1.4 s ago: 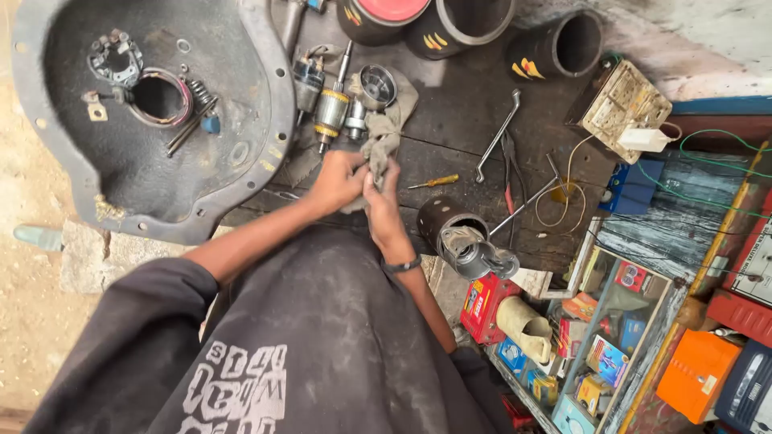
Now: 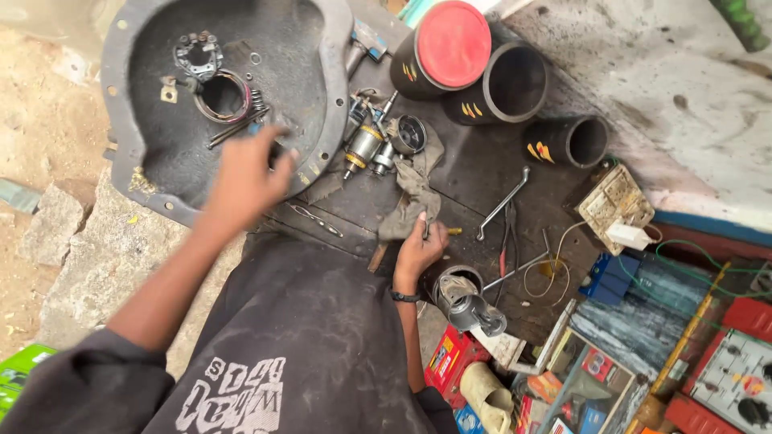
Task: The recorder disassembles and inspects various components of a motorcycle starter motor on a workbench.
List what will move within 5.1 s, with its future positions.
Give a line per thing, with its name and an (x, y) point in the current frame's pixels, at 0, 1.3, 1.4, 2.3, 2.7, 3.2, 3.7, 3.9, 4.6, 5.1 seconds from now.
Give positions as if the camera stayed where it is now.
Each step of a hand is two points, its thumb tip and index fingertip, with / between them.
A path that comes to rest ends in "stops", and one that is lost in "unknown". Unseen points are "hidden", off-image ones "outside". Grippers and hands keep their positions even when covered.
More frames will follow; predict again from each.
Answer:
grey cloth rag: (413, 193) (417, 220) (415, 208) (407, 185) (417, 176) (415, 174) (416, 168) (415, 170) stops
metal coil spring: (257, 101) (412, 239) (406, 240) (396, 220) hidden hidden hidden hidden hidden hidden
left hand: (293, 153)/(289, 134) (411, 250)/(426, 232) (403, 250)/(420, 232) (382, 183)/(389, 187) (411, 215)/(411, 207) (415, 213)/(416, 204) (411, 192)/(402, 189) (413, 193)/(407, 192) (411, 204)/(403, 188) (404, 204)/(397, 195)
right hand: (422, 215)/(425, 217) (431, 241)/(412, 229) (414, 233)/(405, 229) (410, 209)/(404, 207) (441, 220)/(417, 200) (455, 211)/(447, 193) (449, 207)/(433, 184) (418, 201)/(399, 187) (391, 208)/(395, 203) (388, 205)/(388, 194)

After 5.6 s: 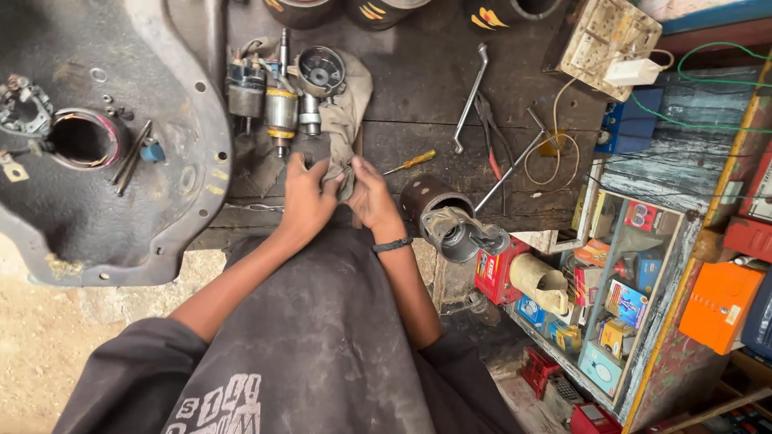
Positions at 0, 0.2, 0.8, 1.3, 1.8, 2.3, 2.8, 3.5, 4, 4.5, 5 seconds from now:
grey cloth rag: (343, 133) (335, 154) (339, 171) (344, 186) (360, 136) (355, 130) (357, 143) (352, 163) (354, 131) (367, 159) (352, 174)
metal coil spring: hidden hidden (336, 200) (336, 204) hidden hidden hidden (326, 147) (355, 183) (379, 213) (335, 184)
left hand: (339, 178)/(329, 164) (320, 184)/(325, 175) (341, 217)/(331, 189) (332, 206)/(325, 196) (365, 157)/(360, 140) (360, 162)/(334, 138) (359, 182)/(333, 147) (335, 154)/(318, 138) (351, 163)/(350, 153) (377, 219)/(381, 205) (323, 176)/(346, 166)
right hand: (359, 159)/(342, 154) (340, 170)/(337, 158) (353, 189)/(342, 171) (360, 196)/(346, 182) (365, 188)/(356, 165) (392, 183)/(358, 163) (369, 181)/(366, 169) (369, 179)/(362, 169) (388, 170)/(356, 151) (420, 174)/(375, 146) (374, 202)/(379, 175)

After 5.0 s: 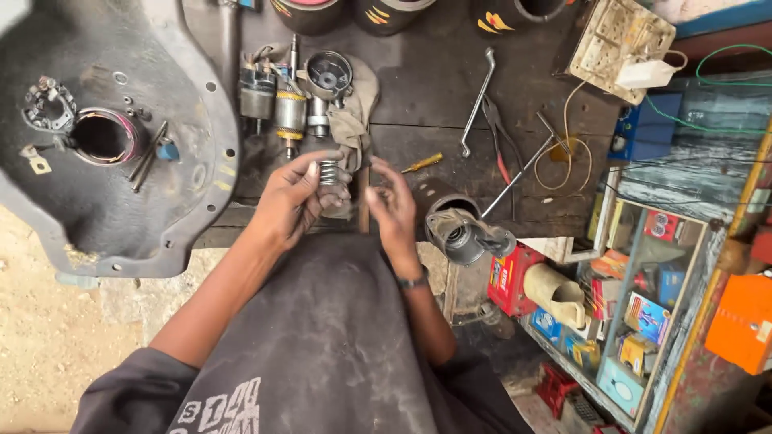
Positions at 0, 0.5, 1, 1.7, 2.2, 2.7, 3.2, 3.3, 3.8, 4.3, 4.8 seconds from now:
grey cloth rag: (350, 130) (350, 130) (350, 130) (336, 139) (344, 140) (346, 139) (336, 120) (335, 120) (346, 123) (347, 112) (353, 106)
metal coil spring: (328, 172) (339, 244) (299, 213) (272, 192) (305, 148) (324, 138) (325, 138) (325, 138) (326, 138) (342, 139) (346, 124)
left hand: (316, 164)/(339, 155) (342, 264)/(342, 201) outside/(355, 426) (293, 190)/(291, 189) (319, 152)/(318, 140) (323, 137)/(327, 134) (330, 138)/(324, 148) (336, 135)/(334, 142) (345, 140)/(339, 152) (350, 153)/(345, 146) (303, 135)/(312, 148)
right hand: (368, 191)/(374, 165) (339, 248)/(356, 226) (349, 330)/(359, 291) (355, 117)/(357, 108) (353, 160)/(359, 160) (363, 147)/(349, 143) (328, 188)/(337, 171) (333, 188)/(324, 177) (342, 192)/(342, 179) (385, 195)/(360, 182) (408, 137)/(355, 154)

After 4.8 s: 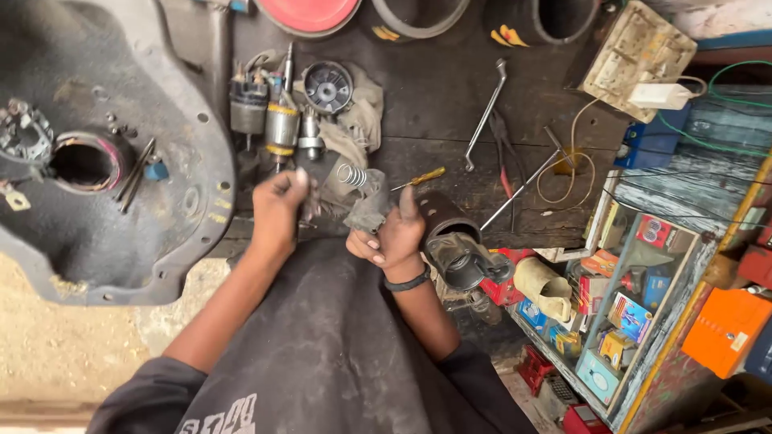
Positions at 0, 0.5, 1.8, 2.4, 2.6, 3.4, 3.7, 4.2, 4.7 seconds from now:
grey cloth rag: (359, 163) (361, 155) (357, 154) (352, 173) (361, 196) (361, 196) (361, 196) (329, 182) (344, 187)
metal coil spring: (351, 176) (348, 172) (329, 197) (331, 217) (288, 213) (329, 253) (356, 132) (320, 99) (320, 99)
small blue cap: (156, 171) (156, 171) (156, 171) (156, 171) (156, 171) (156, 171) (156, 171) (156, 171) (152, 189)
left hand: (306, 174)/(315, 187) (332, 172)/(346, 162) (352, 204)/(350, 192) (334, 237)/(326, 220) (291, 242)/(288, 219) (323, 283)/(321, 264) (253, 281)/(254, 271) (160, 247)/(137, 233) (166, 219)/(148, 203)
right hand: (416, 191)/(359, 210) (342, 221)/(346, 196) (362, 191)/(347, 218) (369, 233)/(354, 244) (381, 220)/(377, 223) (332, 267)/(330, 247) (347, 148)/(353, 132) (350, 194)/(352, 184) (379, 202)/(377, 203)

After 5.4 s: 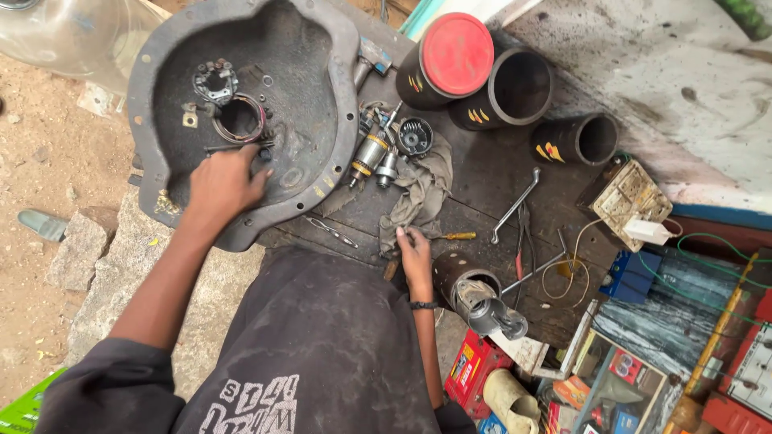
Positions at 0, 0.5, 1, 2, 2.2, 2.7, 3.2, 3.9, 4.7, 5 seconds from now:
grey cloth rag: (419, 199) (421, 199) (426, 195) (432, 195) (430, 185) (439, 186) (426, 180) (425, 191) (445, 180) (443, 177)
small metal ring: (267, 81) (267, 81) (267, 81) (286, 74) hidden hidden hidden hidden hidden hidden
small blue cap: (264, 153) hidden hidden (285, 146) stops
left hand: (270, 175)/(256, 151) (280, 115)/(257, 101) (287, 107)/(290, 109) (290, 73)/(276, 70) (387, 162)/(379, 152) (424, 206)/(421, 196) (406, 226)/(405, 191) (383, 228)/(378, 210) (422, 218)/(427, 202) (428, 212)/(430, 195)
right hand: (399, 230)/(397, 232) (407, 228)/(411, 239) (411, 229)/(411, 235) (433, 211)/(415, 200) (435, 208)/(418, 197) (429, 211)/(420, 197) (406, 209)/(408, 198) (414, 215)/(416, 208) (452, 211)/(420, 199) (453, 211)/(419, 200)

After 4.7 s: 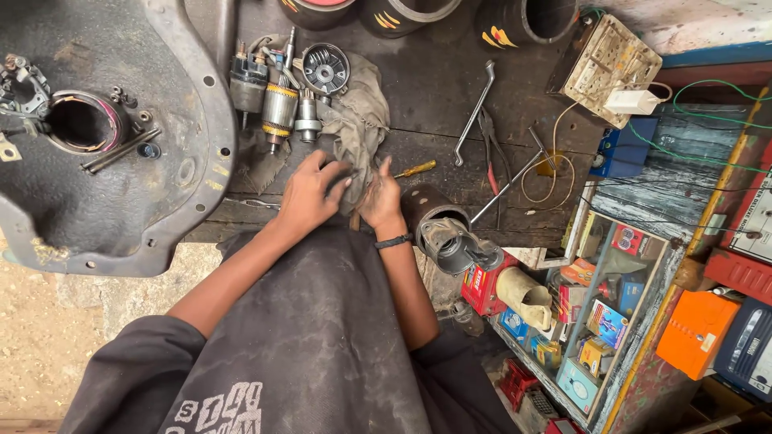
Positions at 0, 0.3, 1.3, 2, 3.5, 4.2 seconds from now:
grey cloth rag: (357, 133) (354, 130) (350, 131) (354, 147) (346, 153) (345, 151)
left hand: (346, 184)/(346, 165) (352, 175)/(347, 155) (317, 75)/(324, 62) (157, 174)/(142, 161) (131, 81)/(132, 82) (280, 169)/(274, 172)
right hand: (390, 157)/(350, 155) (390, 157)/(349, 156) (359, 157)/(343, 172) (358, 164)/(345, 166) (360, 184)/(345, 172) (373, 173)/(352, 160)

